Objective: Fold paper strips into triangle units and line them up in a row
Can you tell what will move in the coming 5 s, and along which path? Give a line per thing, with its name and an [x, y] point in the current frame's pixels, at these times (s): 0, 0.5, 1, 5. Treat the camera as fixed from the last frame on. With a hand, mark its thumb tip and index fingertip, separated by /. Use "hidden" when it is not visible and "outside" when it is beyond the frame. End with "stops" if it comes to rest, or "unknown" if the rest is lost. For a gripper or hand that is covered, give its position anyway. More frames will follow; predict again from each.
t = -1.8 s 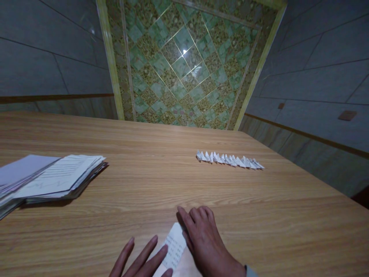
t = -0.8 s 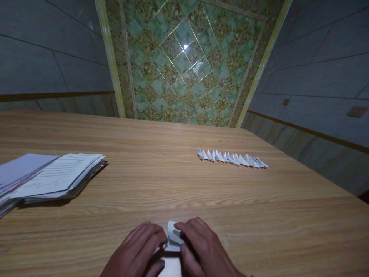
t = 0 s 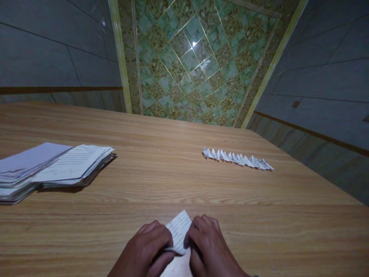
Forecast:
white paper strip with writing: [178, 233] [177, 233] [177, 232] [176, 246]
left hand: [174, 251]/[172, 257] [172, 244]/[166, 249] [170, 245]/[163, 247] unknown
right hand: [198, 251]/[186, 249] [182, 254]/[184, 253] [185, 249]/[184, 250] [192, 244]/[186, 213]

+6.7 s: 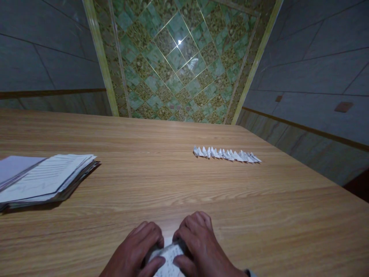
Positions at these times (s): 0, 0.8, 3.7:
left hand: [163, 255]/[161, 256] [158, 257]/[163, 252] [159, 257]/[165, 243]
right hand: [173, 264]/[174, 246] [175, 241]/[181, 253] [179, 256]/[181, 262]

